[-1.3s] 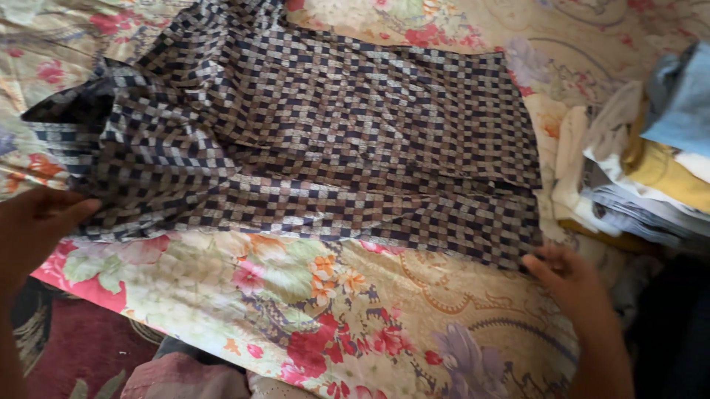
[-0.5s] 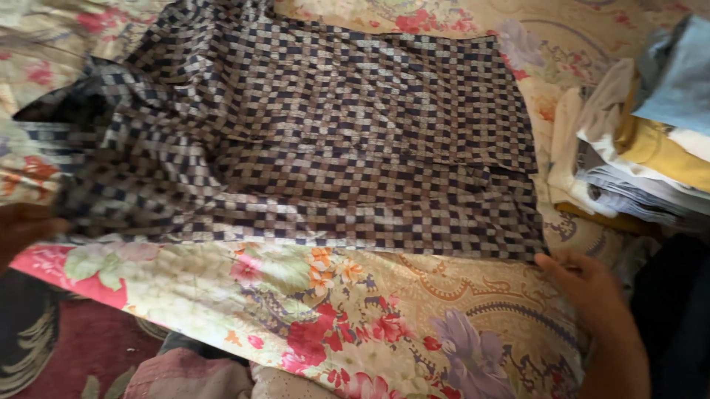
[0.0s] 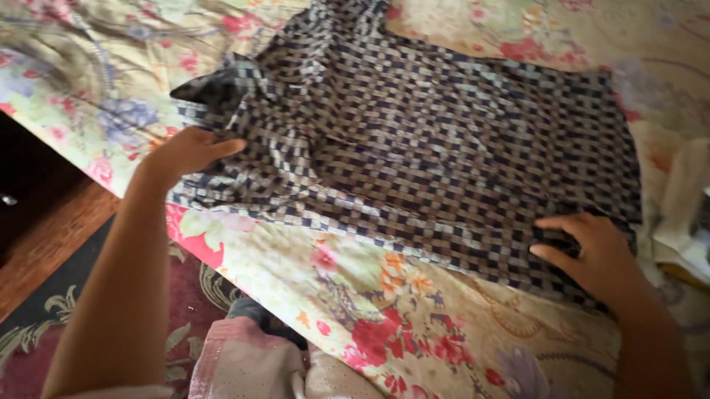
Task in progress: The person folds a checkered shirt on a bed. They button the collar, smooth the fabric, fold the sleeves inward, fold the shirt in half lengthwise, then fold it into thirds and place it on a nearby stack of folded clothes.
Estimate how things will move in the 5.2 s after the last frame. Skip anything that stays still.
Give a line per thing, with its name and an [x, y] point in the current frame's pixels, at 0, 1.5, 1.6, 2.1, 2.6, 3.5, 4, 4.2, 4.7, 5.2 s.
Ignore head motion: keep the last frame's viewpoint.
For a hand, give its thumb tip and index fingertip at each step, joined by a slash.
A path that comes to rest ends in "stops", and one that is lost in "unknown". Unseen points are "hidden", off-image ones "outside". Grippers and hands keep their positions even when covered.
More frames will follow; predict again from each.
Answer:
navy and gray checkered shirt: [405, 161] [398, 154] [397, 156] [399, 153] [381, 146] [353, 143] [388, 159] [392, 164] [375, 155] [365, 151]
left hand: [239, 150]/[217, 160] [223, 126]/[226, 128] [220, 124]/[222, 132] [201, 172]/[185, 171] [289, 175]/[278, 151] [258, 137]/[283, 139] [284, 42]/[266, 59] [285, 30]/[274, 39] [276, 32]/[274, 41] [274, 25]/[277, 38]
right hand: [536, 253]/[546, 229] [540, 246]/[558, 240] [552, 241]/[568, 238] [313, 138]/[324, 151] [360, 57]/[363, 60] [356, 88]/[351, 76] [380, 60]/[389, 86] [386, 54]/[397, 54] [383, 33]/[380, 59] [331, 30]/[345, 52]

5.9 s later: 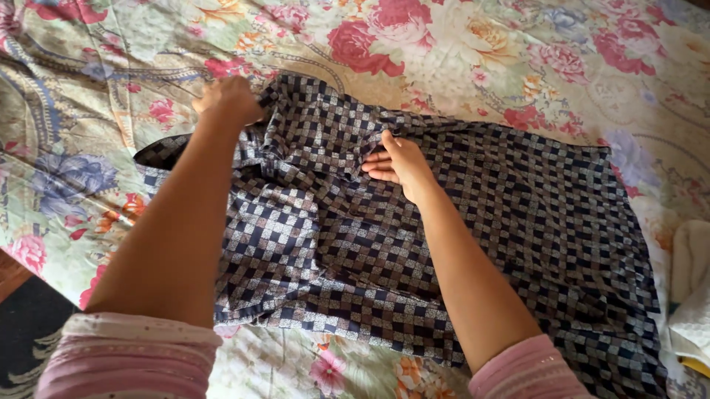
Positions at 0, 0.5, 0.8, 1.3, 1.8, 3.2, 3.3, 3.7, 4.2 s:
navy and gray checkered shirt: [388, 222] [371, 223] [382, 220] [375, 221] [388, 230] [389, 246] [386, 253] [365, 247] [343, 241]
left hand: [254, 113]/[237, 99] [292, 89]/[288, 82] [387, 149]/[392, 108] [364, 138]/[369, 104] [336, 174]/[357, 146] [158, 248]/[152, 238] [142, 244]/[129, 234] [135, 251]/[123, 247] [115, 161]/[112, 188]
right hand: [385, 132]/[379, 144] [382, 132]/[370, 143] [473, 140]/[471, 130] [583, 156]/[583, 144] [637, 249]/[628, 234] [430, 149]/[456, 130] [379, 145]/[393, 121] [291, 137]/[292, 127] [197, 123]/[222, 101]

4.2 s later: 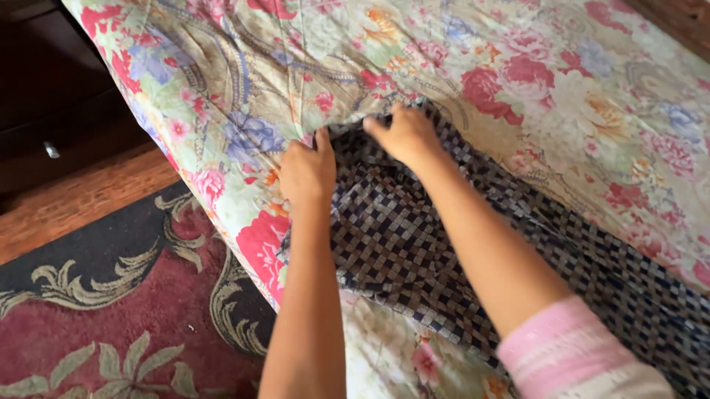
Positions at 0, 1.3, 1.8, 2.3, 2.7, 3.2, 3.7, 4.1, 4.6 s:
left hand: [322, 133]/[301, 151] [360, 131]/[358, 118] [364, 109]/[354, 99] [300, 192]/[286, 184] [296, 208]/[286, 200] [331, 179]/[297, 183] [311, 180]/[310, 183] [331, 196]/[330, 195] [331, 197]/[332, 196]
right hand: [376, 119]/[396, 107] [393, 125]/[393, 125] [386, 126]/[385, 113] [318, 184]/[316, 155] [335, 166]/[338, 159] [335, 220]/[336, 207] [326, 156]/[335, 170] [329, 143]/[335, 156] [328, 141]/[333, 154]

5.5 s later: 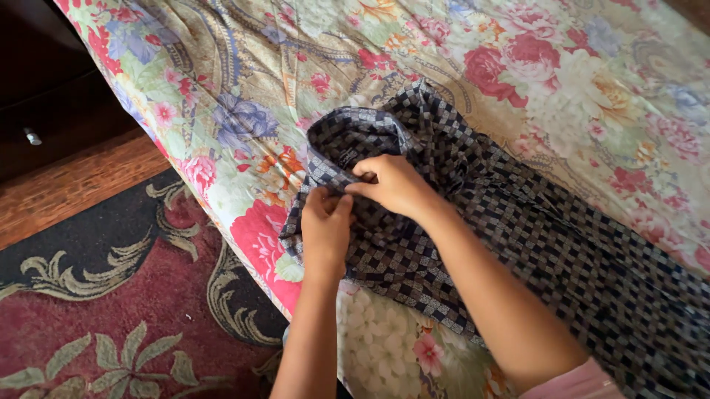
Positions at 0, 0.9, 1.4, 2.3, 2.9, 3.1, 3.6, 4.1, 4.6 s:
navy and gray checkered shirt: [499, 246] [505, 247] [507, 249] [512, 253] [505, 249] stops
left hand: [348, 196]/[339, 185] [317, 205]/[297, 193] [360, 182]/[348, 172] [366, 181]/[362, 162] [359, 158]/[355, 153] [360, 163]/[355, 151] [364, 209]/[369, 198] [409, 234]/[418, 214] [429, 230]/[434, 211]
right hand: [352, 189]/[356, 176] [376, 123]/[394, 98] [413, 145]/[406, 131] [407, 214]/[416, 208] [402, 203]/[408, 184] [424, 195]/[408, 178] [424, 241]/[415, 209] [462, 201]/[480, 179] [499, 167]/[496, 154]

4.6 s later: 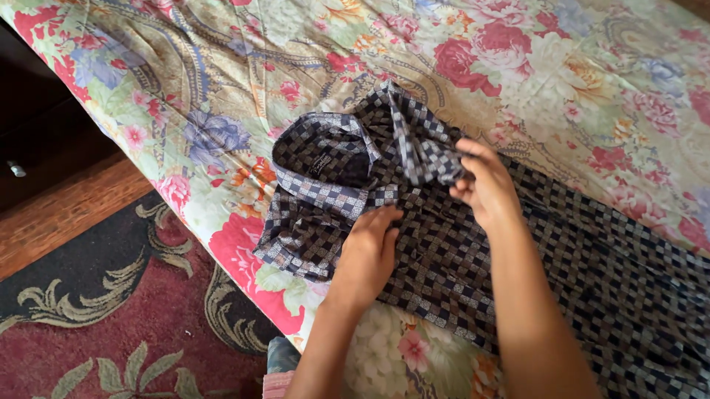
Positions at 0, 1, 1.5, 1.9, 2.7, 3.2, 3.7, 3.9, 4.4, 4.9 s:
left hand: [392, 230]/[395, 210] [388, 200]/[382, 187] [396, 211]/[387, 194] [399, 218]/[390, 182] [410, 203]/[404, 170] [416, 215]/[403, 189] [419, 224]/[401, 188] [422, 225]/[404, 191] [471, 201]/[473, 163] [445, 192]/[461, 158]
right hand: [460, 159]/[457, 146] [414, 176]/[410, 166] [398, 123]/[394, 104] [376, 130]/[352, 104] [440, 210]/[448, 168] [461, 212]/[459, 190] [403, 166]/[410, 135] [462, 169]/[459, 149] [620, 257]/[617, 235] [698, 287]/[689, 275]

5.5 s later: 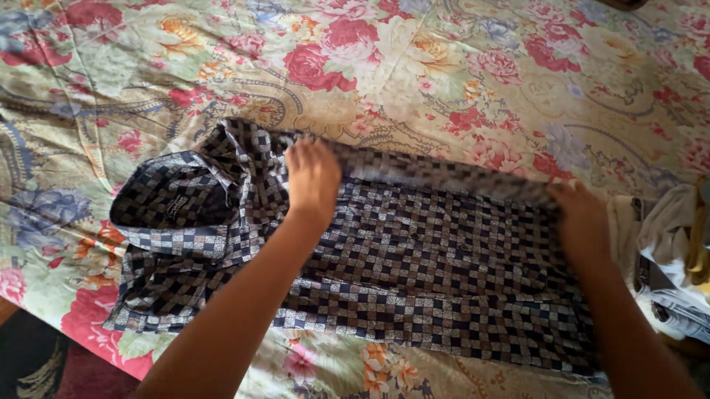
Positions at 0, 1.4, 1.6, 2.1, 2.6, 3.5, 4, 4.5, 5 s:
navy and gray checkered shirt: [349, 246] [361, 241] [357, 242] [321, 256] [307, 251] [296, 259] [315, 256] [326, 251] [322, 252]
left hand: [319, 175]/[317, 140] [329, 179]/[284, 151] [263, 244]/[234, 222] [114, 317]/[103, 299] [108, 305]/[103, 309] [154, 289]/[158, 274] [178, 283]/[176, 258] [188, 289]/[201, 275] [191, 264]/[201, 243]
right hand: [567, 214]/[555, 187] [438, 196]/[452, 165] [449, 191]/[461, 163] [209, 298]/[186, 285] [175, 255]/[184, 251] [194, 247]/[186, 243] [221, 261]/[218, 253] [204, 242]/[226, 243] [202, 224]/[209, 230]

